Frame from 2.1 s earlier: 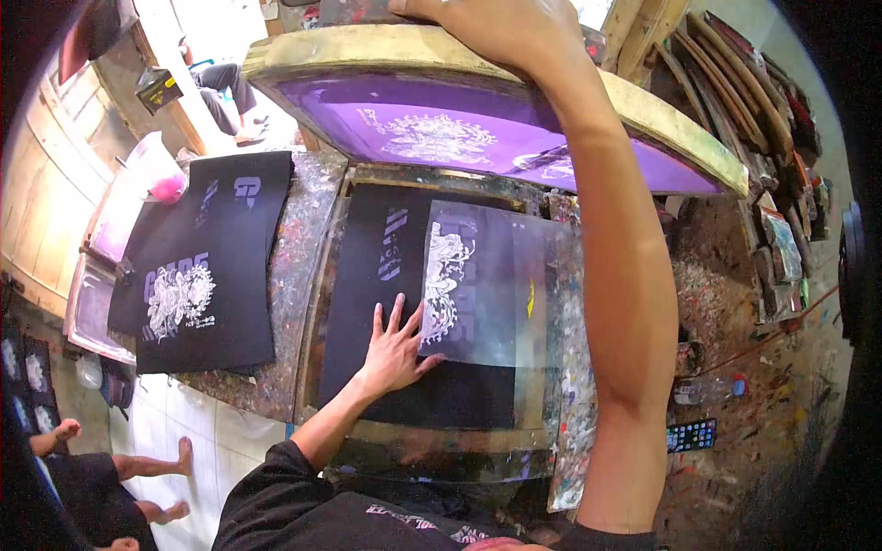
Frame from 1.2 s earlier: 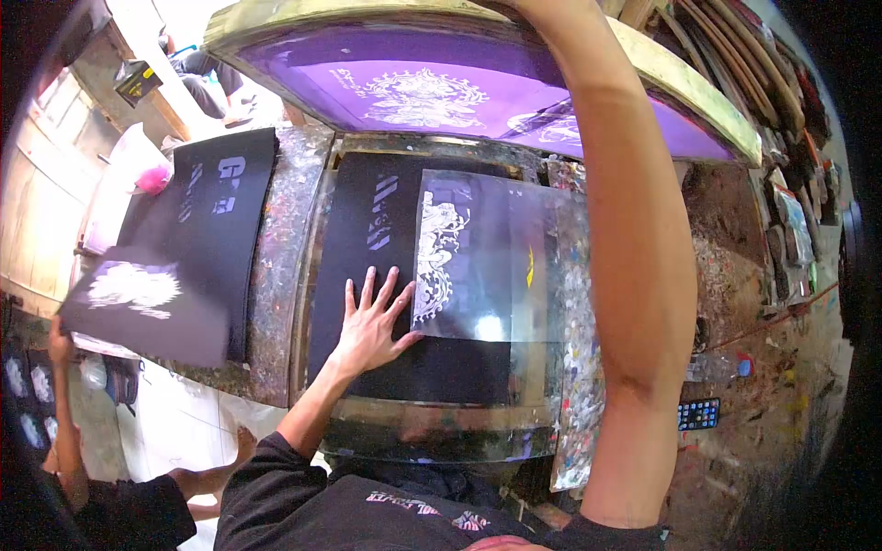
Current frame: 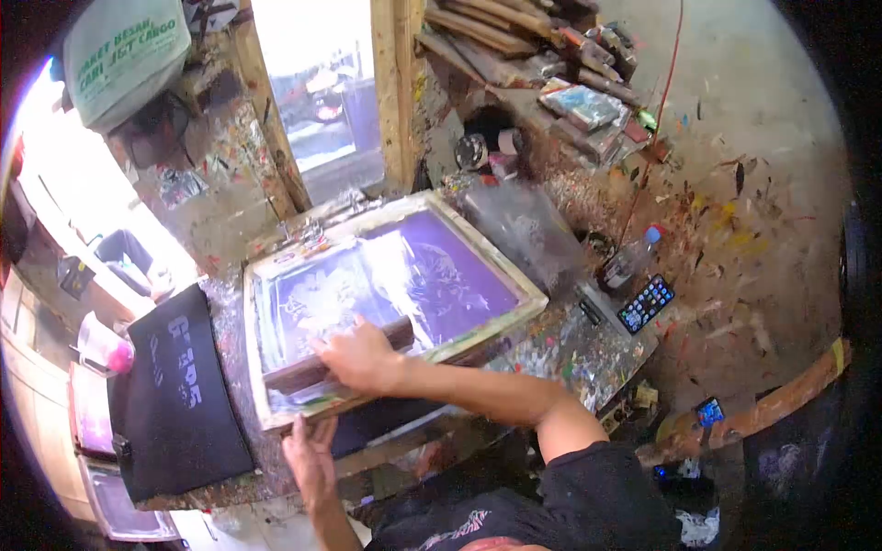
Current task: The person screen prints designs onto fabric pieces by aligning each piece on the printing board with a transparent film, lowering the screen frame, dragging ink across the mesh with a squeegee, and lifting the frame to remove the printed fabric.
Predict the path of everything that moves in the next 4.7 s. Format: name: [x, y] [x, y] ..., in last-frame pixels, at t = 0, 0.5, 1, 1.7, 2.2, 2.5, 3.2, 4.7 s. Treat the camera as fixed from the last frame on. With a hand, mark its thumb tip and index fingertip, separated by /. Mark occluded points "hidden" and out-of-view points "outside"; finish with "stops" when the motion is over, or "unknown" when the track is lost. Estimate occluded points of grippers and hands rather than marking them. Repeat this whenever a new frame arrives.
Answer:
wooden screen frame with purple mesh: [386, 296] [377, 312] [371, 319] [371, 319] [371, 319] [371, 319] [348, 298] [309, 169]
wooden squeegee: [339, 355] [316, 270] [307, 247] [299, 264] [332, 334] [302, 265] [287, 321] [220, 129]
black fabric piece: [386, 420] [386, 420] [386, 420] [386, 420] [386, 420] [386, 420] [386, 420] [167, 441]
left hand: [296, 415]/[296, 403] [317, 423]/[323, 423] [327, 430]/[343, 457] [208, 510]/[233, 463] [233, 507]/[214, 441] [316, 436]/[261, 402] [233, 378]/[198, 370] [194, 362]/[193, 365]
right hand: [331, 361]/[324, 338] [310, 285]/[312, 275] [303, 264]/[311, 247] [295, 278]/[301, 259] [326, 339]/[329, 324] [309, 271]/[312, 258] [280, 341]/[310, 303] [201, 150]/[259, 120]

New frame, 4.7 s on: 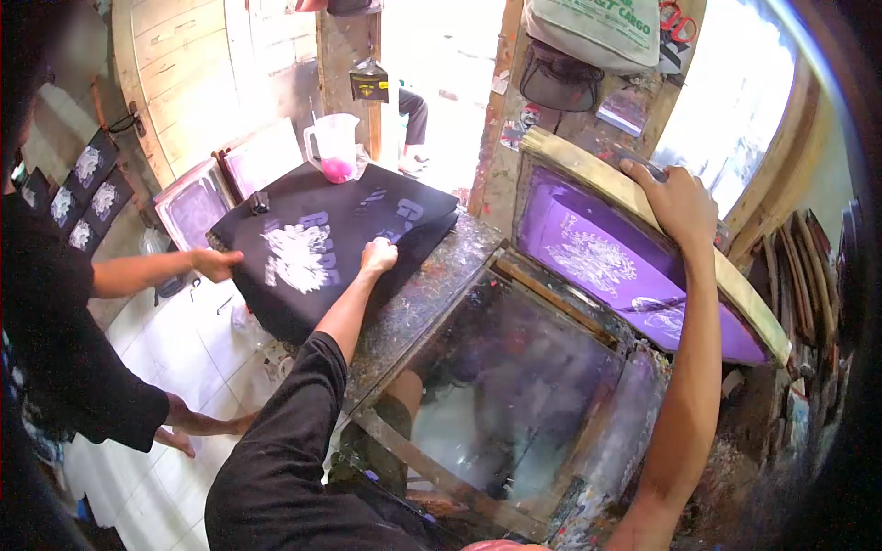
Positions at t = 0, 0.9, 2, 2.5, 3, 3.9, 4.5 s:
wooden screen frame with purple mesh: [637, 255] [635, 262] [636, 258] [635, 258] [634, 259] [545, 390] [538, 389]
wooden squeegee: [648, 168] [664, 193] [653, 178] hidden hidden [514, 398] [550, 310]
transparent film with white design: [660, 424] [660, 424] [660, 424] [660, 424] [578, 392] [665, 437] [665, 437]
black fabric piece: [402, 214] [516, 395] [510, 376] [488, 423] [464, 469] stops
left hand: [396, 248]/[391, 248] [548, 439]/[563, 416] [508, 427]/[515, 390] unknown

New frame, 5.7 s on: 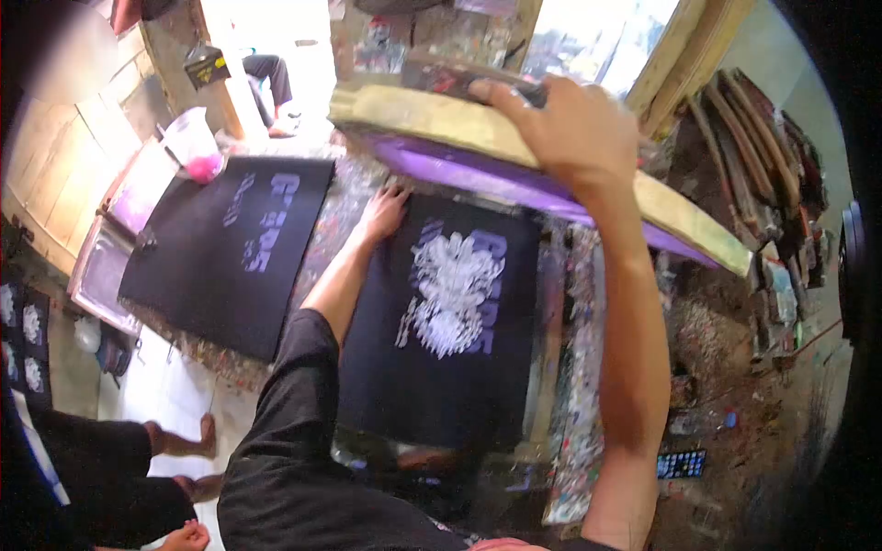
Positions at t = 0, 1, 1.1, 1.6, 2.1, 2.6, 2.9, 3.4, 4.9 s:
wooden screen frame with purple mesh: [531, 165] [550, 172] [554, 169] [570, 152] [566, 150] [557, 156] [554, 161] [610, 217] [486, 307]
wooden squeegee: [503, 88] [520, 61] [518, 68] [548, 54] [536, 53] [535, 78] [535, 93] [534, 121] [446, 378]
transparent film with white design: hidden [569, 320] [590, 317] [558, 303] [524, 302] stops
black fabric piece: [441, 317] [204, 394] [204, 394] [204, 394] hidden hidden hidden hidden hidden
black fabric piece: hidden [439, 333] [439, 333] [455, 318] [453, 312] [445, 312] [443, 313] [502, 353] [502, 353]
left hand: [403, 201]/[406, 187] [534, 367]/[547, 339] [607, 422]/[632, 391] [456, 381]/[456, 336] [455, 381]/[449, 336] [451, 379]/[447, 333] [452, 381]/[447, 333] [480, 258]/[460, 231] [385, 386]/[385, 394]
right hand: [481, 92]/[552, 111] [488, 59]/[556, 88] [489, 72]/[559, 96] [512, 39]/[556, 63] [513, 32]/[555, 63] [509, 37]/[550, 54] [509, 35]/[545, 46] [490, 109]/[546, 113] [442, 378]/[448, 373]

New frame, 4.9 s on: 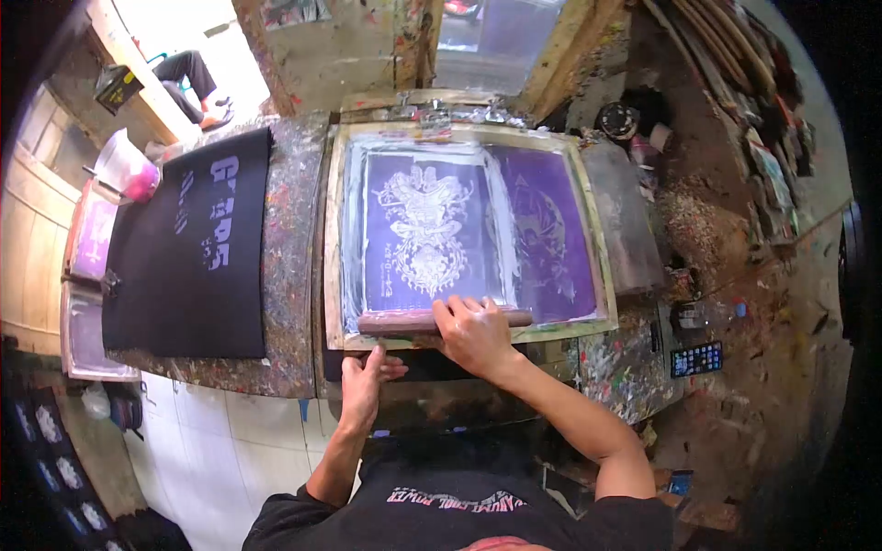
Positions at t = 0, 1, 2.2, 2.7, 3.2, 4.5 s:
wooden screen frame with purple mesh: [466, 234] [519, 43] [527, 49] [508, 48] [508, 53] [466, 231]
wooden squeegee: [444, 321] outside outside hidden hidden [437, 152]
transparent film with white design: [623, 220] [623, 220] [623, 220] [623, 220] [499, 224] [634, 219]
black fabric piece: [427, 366] [367, 257] [174, 272] stops
black fabric piece: hidden [503, 201] [457, 248] [465, 220] [448, 360] [448, 360]
left hand: [383, 347]/[385, 354] [211, 200]/[203, 196] [454, 319]/[434, 274] [457, 319]/[437, 272] [520, 292]/[486, 251] [382, 339]/[390, 336]
right hand: [440, 321]/[445, 315] outside outside outside outside [429, 163]/[435, 146]

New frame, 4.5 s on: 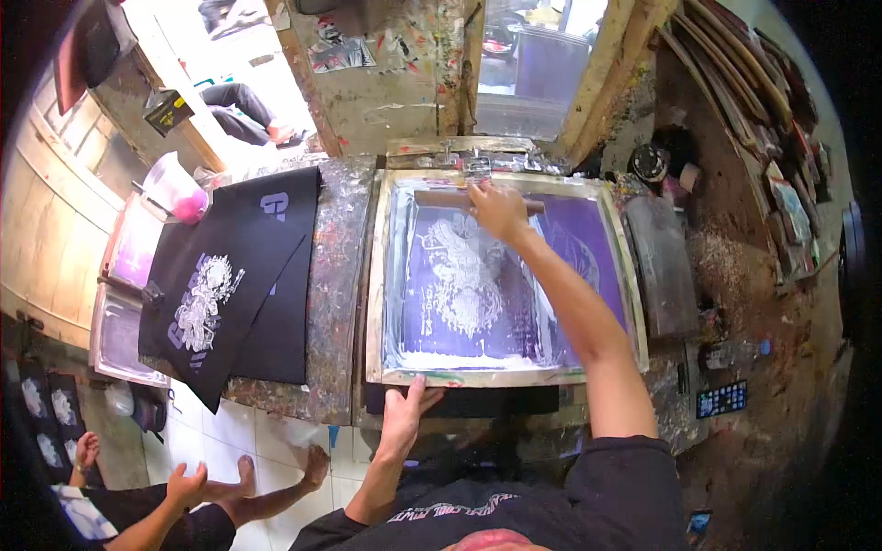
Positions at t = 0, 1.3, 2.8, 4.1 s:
wooden screen frame with purple mesh: [503, 278] [519, 250] [530, 120] [525, 106]
wooden squeegee: [478, 201] [495, 282] [485, 24] hidden
transparent film with white design: [661, 264] hidden [587, 262] [652, 257]
black fabric piece: hidden hidden [471, 310] [482, 293]
left hand: [420, 375]/[427, 373] [406, 342]/[374, 303] [597, 362]/[602, 335] [496, 358]/[473, 311]
right hand: [470, 211]/[476, 196] [463, 295]/[514, 264] [461, 35]/[523, 35] outside/[510, 7]

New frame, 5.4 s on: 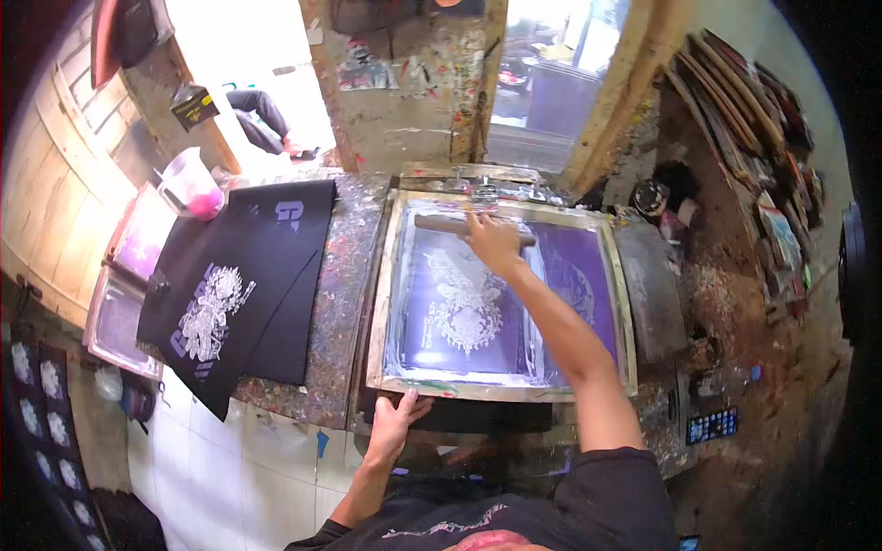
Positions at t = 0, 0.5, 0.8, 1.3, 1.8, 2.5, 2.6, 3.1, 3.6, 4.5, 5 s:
wooden screen frame with purple mesh: [503, 296] [481, 284] [485, 285] [485, 285] [511, 278] [530, 130] [530, 136] [520, 142] [526, 151] [534, 139] [529, 140]
wooden squeegee: [474, 230] [458, 217] [468, 305] [475, 339] [495, 293] [504, 39] [506, 40] [516, 40] [506, 48] [497, 50] hidden
black fabric piece: [475, 416] [475, 416] [475, 416] [475, 416] [475, 416] [460, 316] [468, 316] [258, 309] [224, 295] stops
black fabric piece: hidden hidden hidden hidden hidden hidden hidden [447, 341] [447, 341] [465, 309] hidden
left hand: [410, 388]/[411, 389] [412, 388]/[413, 398] [414, 389]/[411, 402] [414, 389]/[413, 402] [407, 358]/[387, 337] [411, 212]/[410, 208] [419, 208]/[414, 203] [145, 342]/[146, 343] [495, 340]/[498, 312] [479, 366]/[471, 325] unknown
right hand: [464, 237]/[470, 223] [450, 227]/[465, 210] [467, 302]/[466, 296] [482, 338]/[480, 333] [464, 305]/[511, 279] [474, 46]/[532, 55] [475, 44]/[532, 38] [479, 39]/[533, 35] [478, 48]/[535, 43] [491, 42]/[534, 54] [491, 35]/[530, 35]

